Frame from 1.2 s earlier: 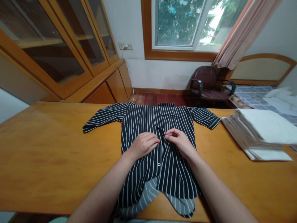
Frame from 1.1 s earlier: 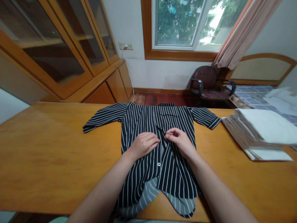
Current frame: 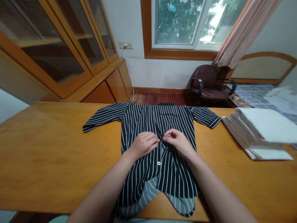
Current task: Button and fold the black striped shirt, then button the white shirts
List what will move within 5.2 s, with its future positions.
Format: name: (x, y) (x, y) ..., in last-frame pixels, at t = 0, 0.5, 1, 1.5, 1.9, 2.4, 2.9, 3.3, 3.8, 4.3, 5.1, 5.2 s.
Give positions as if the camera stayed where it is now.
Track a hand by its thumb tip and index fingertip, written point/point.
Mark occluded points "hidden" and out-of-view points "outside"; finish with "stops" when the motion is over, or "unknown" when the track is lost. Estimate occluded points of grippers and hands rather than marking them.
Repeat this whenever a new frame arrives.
left hand: (158, 143)/(158, 143) (159, 143)/(159, 143) (159, 143)/(159, 143) (158, 142)/(161, 137) (158, 142)/(160, 141) stops
right hand: (163, 139)/(165, 136) (162, 139)/(164, 137) (162, 139)/(164, 137) (161, 140)/(163, 137) (162, 140)/(163, 137) (161, 140)/(163, 137) (161, 141)/(162, 137) (160, 143)/(161, 140) (163, 140)/(160, 140) stops

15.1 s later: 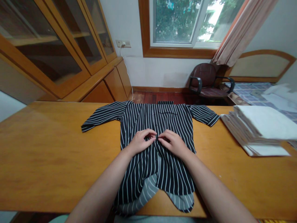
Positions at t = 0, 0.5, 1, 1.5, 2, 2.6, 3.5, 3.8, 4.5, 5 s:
left hand: (155, 139)/(157, 135) (154, 136)/(156, 135) (151, 134)/(153, 134) (147, 133)/(150, 132) (140, 146)/(142, 135) (139, 141)/(142, 132) (146, 163)/(147, 164) (146, 157)/(147, 157) (163, 170)/(156, 165) (159, 185)/(156, 191)
right hand: (160, 140)/(158, 139) (160, 139)/(158, 140) (160, 138)/(159, 140) (161, 137)/(159, 137) (170, 146)/(167, 137) (170, 141)/(167, 133) (171, 140)/(168, 134) stops

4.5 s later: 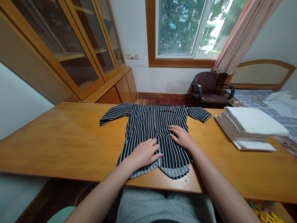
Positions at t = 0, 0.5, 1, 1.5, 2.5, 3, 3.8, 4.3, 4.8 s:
left hand: (162, 155)/(157, 152) (158, 160)/(156, 166) (158, 141)/(157, 144) (155, 140)/(154, 143) (159, 150)/(158, 147) (158, 148)/(158, 147) (160, 148)/(160, 147) (158, 146)/(159, 144) (158, 146)/(158, 146)
right hand: (171, 135)/(168, 131) (171, 135)/(168, 131) (172, 135)/(168, 131) (163, 155)/(161, 148) (164, 151)/(167, 150) (166, 147)/(168, 149) (167, 143)/(167, 146) (164, 143)/(163, 145) (163, 144)/(162, 145)

